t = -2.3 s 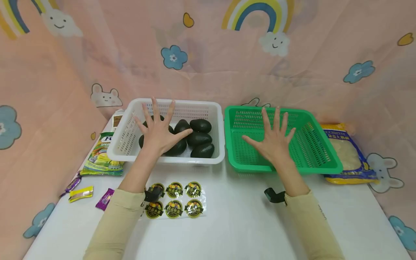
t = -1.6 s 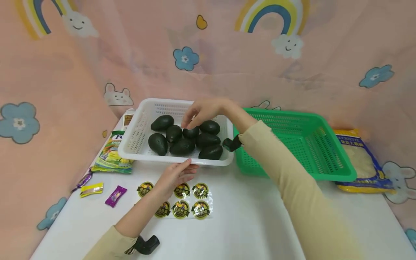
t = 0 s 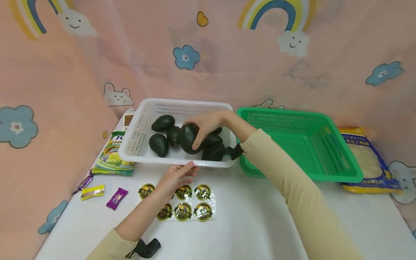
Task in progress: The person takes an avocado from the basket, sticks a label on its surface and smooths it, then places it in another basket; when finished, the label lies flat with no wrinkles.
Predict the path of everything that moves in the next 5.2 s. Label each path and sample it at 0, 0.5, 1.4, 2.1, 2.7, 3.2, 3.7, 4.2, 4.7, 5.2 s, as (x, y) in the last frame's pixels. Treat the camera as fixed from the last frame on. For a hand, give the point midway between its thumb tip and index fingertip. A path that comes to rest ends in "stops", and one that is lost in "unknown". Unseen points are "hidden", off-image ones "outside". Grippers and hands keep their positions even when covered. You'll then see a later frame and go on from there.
dark green avocado: (190, 138) (236, 164) (243, 198) (245, 202) (247, 202) (249, 201) (249, 201) (249, 201) (249, 200) (251, 203)
round black and yellow label: (203, 192) (203, 192) (203, 192) (203, 192) (211, 202) (231, 200) (244, 199) (246, 200) (246, 201) (247, 204)
round black and yellow label: (184, 192) (184, 192) (184, 192) (189, 196) (193, 199) (207, 205) hidden hidden hidden hidden
round black and yellow label: (147, 191) (147, 191) (147, 191) (147, 191) (153, 194) (171, 190) (173, 197) stops
clear sticker backing sheet: (175, 201) (175, 201) (175, 201) (175, 200) (183, 208) (194, 214) (194, 220) stops
left hand: (197, 166) (198, 166) (197, 165) (200, 195) (209, 204) (226, 202) (239, 200) (242, 200) (249, 203) (254, 207)
right hand: (188, 139) (231, 167) (239, 198) (238, 199) (218, 203) (239, 198) (252, 197) (256, 198) (252, 201) (265, 179)

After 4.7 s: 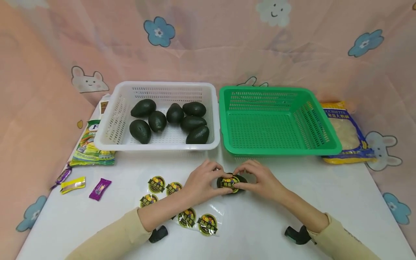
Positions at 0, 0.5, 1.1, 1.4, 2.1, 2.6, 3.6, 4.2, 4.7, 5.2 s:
dark green avocado: (232, 183) (233, 186) (245, 139) (247, 130) stops
dark green avocado: (193, 123) (193, 123) (193, 123) (193, 123) (193, 123) (188, 126) (181, 133) (229, 184) stops
round black and yellow label: (229, 183) (231, 186) (248, 136) (247, 135) hidden hidden hidden hidden hidden hidden
left hand: (233, 185) (238, 188) (255, 136) (250, 153) (190, 153) (190, 154) (190, 153) (190, 152) (193, 156) (187, 200)
right hand: (236, 183) (249, 161) (253, 158) (252, 159) (177, 113) (187, 121) (179, 133) (227, 184) (226, 184) (219, 181)

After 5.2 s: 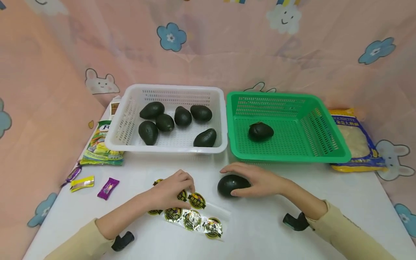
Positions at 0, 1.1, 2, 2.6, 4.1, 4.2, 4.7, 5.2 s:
dark green avocado: (233, 186) (233, 182) (234, 185) (233, 184) (255, 143) (252, 144) (246, 145) (246, 145)
round black and yellow label: (197, 201) (208, 208) (232, 184) (230, 185) (256, 140) (255, 141) (250, 139) (250, 139)
round black and yellow label: hidden (185, 205) hidden hidden (196, 201) stops
round black and yellow label: (159, 184) (161, 209) (178, 194) stops
clear sticker backing sheet: (186, 207) (195, 217) (205, 214) stops
left hand: (193, 203) (200, 211) (226, 185) (234, 186) (262, 141) (261, 140) (219, 171) (190, 154)
right hand: (227, 184) (218, 203) (241, 181) (239, 185) (257, 162) (257, 162) (236, 170) (180, 118)

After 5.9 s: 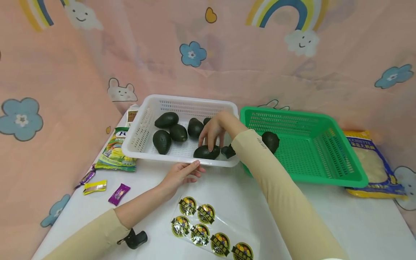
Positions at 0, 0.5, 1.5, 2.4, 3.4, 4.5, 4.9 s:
dark green avocado: (207, 152) (193, 151) (251, 206) (244, 207) (243, 209) (245, 206) (246, 206)
round black and yellow label: (206, 214) (206, 214) (206, 214) (206, 214) (225, 208) (245, 206) (245, 206)
clear sticker backing sheet: (214, 228) (214, 228) (214, 228) (214, 227) (220, 238) stops
left hand: (203, 166) (202, 166) (202, 165) (210, 207) (212, 221) (238, 209) (246, 208)
right hand: (204, 149) (191, 151) (250, 203) (243, 208) (234, 208) (252, 202) (250, 208)

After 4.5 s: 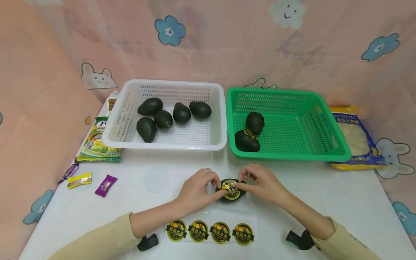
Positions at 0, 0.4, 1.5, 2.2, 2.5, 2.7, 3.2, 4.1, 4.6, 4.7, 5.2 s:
dark green avocado: (231, 190) (231, 190) (278, 141) (284, 130) stops
dark green avocado: (163, 119) (163, 119) (163, 119) (163, 119) (163, 119) (163, 119) (163, 119) (169, 138) (172, 137) (174, 135) (211, 162)
round black and yellow label: (231, 189) (230, 190) (272, 136) (293, 123) stops
left hand: (225, 192) (233, 192) (280, 143) (229, 168) (192, 160) (186, 153) stops
right hand: (239, 185) (238, 191) (261, 160) (253, 164) (221, 159) (196, 127) (163, 105) (166, 137) (169, 137) (171, 133) (210, 159)

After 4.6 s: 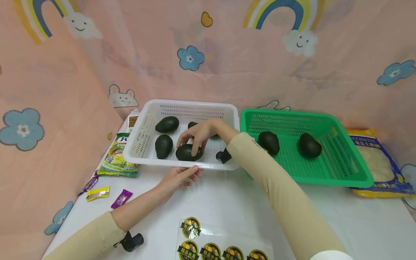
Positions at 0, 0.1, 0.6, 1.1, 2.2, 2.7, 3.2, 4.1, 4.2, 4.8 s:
dark green avocado: (189, 152) (192, 150) (230, 179) (239, 209) (233, 199) (233, 199) (233, 199) (237, 200) (237, 200) (252, 198)
round black and yellow label: (190, 227) (190, 227) (190, 227) (190, 227) (209, 221) (213, 221) (232, 199) (233, 200) (233, 199) (244, 194)
clear sticker backing sheet: (223, 242) (223, 242) (223, 242) (223, 242) (242, 236) stops
left hand: (200, 170) (200, 170) (201, 170) (200, 169) (211, 230) (212, 232) (225, 202) (238, 201) (238, 202) (255, 199)
right hand: (185, 152) (188, 149) (227, 176) (236, 209) (222, 221) (224, 221) (242, 201) (241, 201) (241, 199) (276, 178)

